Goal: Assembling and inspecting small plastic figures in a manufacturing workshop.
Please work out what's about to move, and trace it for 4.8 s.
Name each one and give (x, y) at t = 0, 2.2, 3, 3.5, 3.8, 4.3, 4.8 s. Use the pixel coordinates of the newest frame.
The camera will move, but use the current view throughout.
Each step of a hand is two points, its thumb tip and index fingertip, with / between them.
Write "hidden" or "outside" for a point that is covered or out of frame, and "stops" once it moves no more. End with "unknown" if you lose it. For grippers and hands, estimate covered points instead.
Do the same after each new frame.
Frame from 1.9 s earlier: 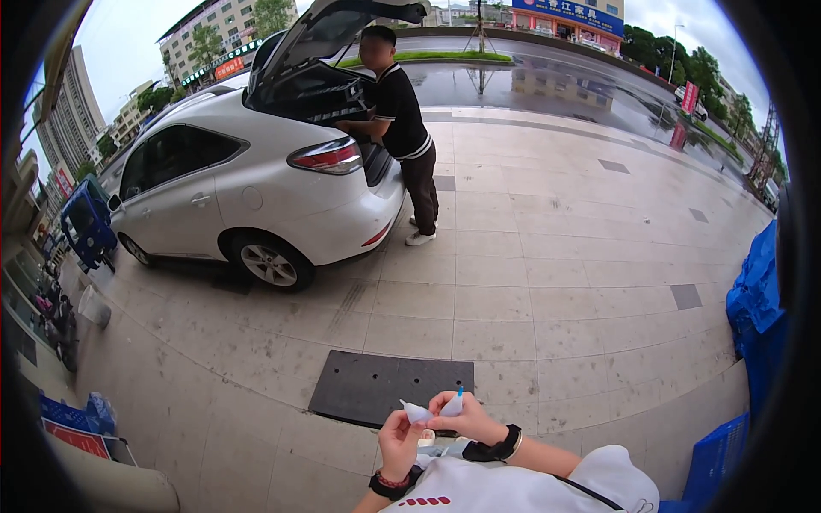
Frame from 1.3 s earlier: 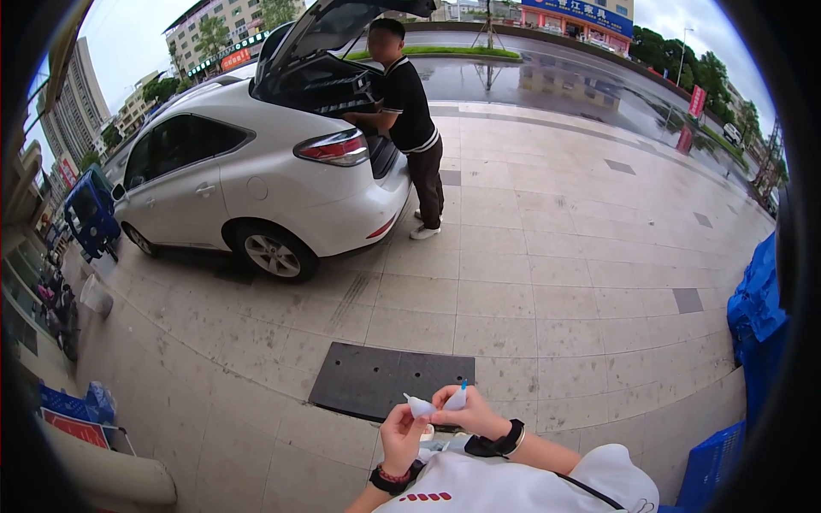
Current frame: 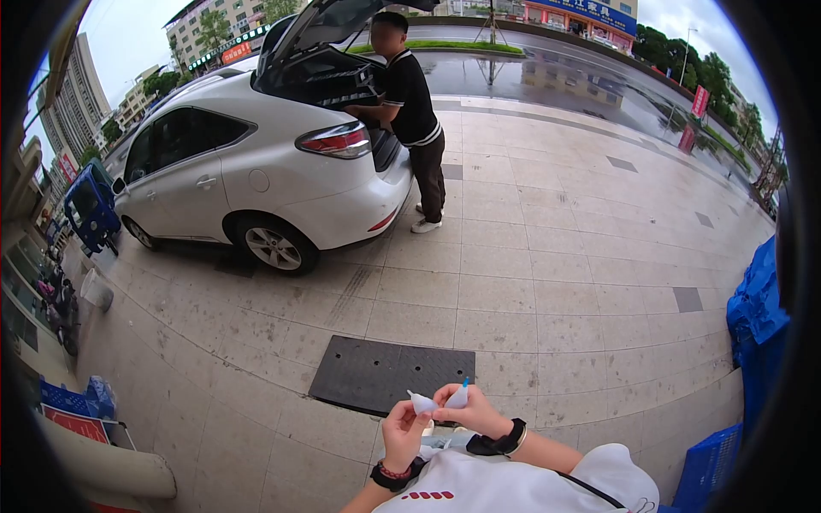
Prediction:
small squeeze bottle with white nozzle: hidden hidden (410, 403) (405, 402) (405, 402) (407, 403) (392, 410)
small squeeze bottle with blue nozzle: (458, 398) (461, 398) (449, 397) (443, 395) (443, 395) (443, 397) (425, 400)
right hand: (434, 413)/(436, 406) (434, 413)/(439, 403) (421, 412)/(426, 404) (417, 410)/(421, 401) (417, 411)/(423, 403) (419, 413)/(423, 404) (403, 418)/(407, 406)

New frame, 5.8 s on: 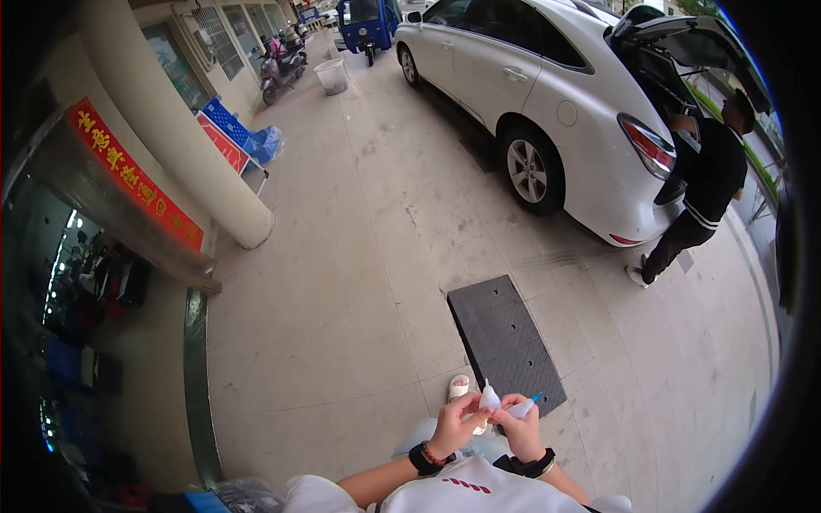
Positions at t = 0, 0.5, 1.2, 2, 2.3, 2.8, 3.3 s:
small squeeze bottle with white nozzle: (489, 399) (421, 366) (301, 362) (130, 242) (118, 240) (106, 237) (106, 315)
small squeeze bottle with blue nozzle: (521, 409) (460, 368) (328, 330) (249, 237) (191, 261) (157, 263) (126, 305)
left hand: (488, 409)/(489, 401) (423, 367)/(430, 362) (286, 353)/(298, 357) (145, 234)/(132, 220) (135, 235)/(127, 224) (118, 269)/(117, 263) (106, 317)/(105, 316)
right hand: (496, 411)/(502, 405) (432, 378)/(439, 373) (312, 342)/(317, 344) (243, 240)/(247, 242) (187, 268)/(190, 269) (156, 268)/(158, 269) (126, 311)/(128, 311)

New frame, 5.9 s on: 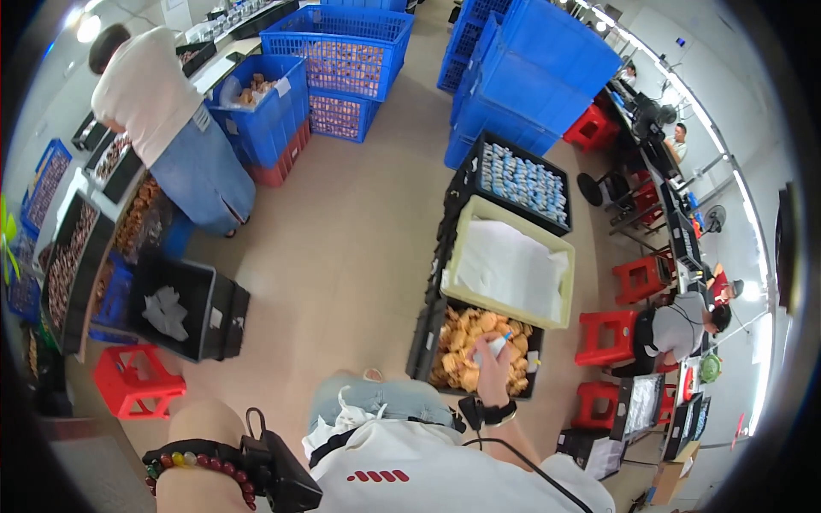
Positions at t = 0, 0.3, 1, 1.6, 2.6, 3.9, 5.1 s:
small squeeze bottle with blue nozzle: (495, 348) (443, 185) (459, 51) (466, 21) outside outside outside
right hand: (479, 340)/(478, 344) (427, 182)/(429, 184) (449, 48)/(451, 50) (461, 20)/(461, 21) outside outside outside

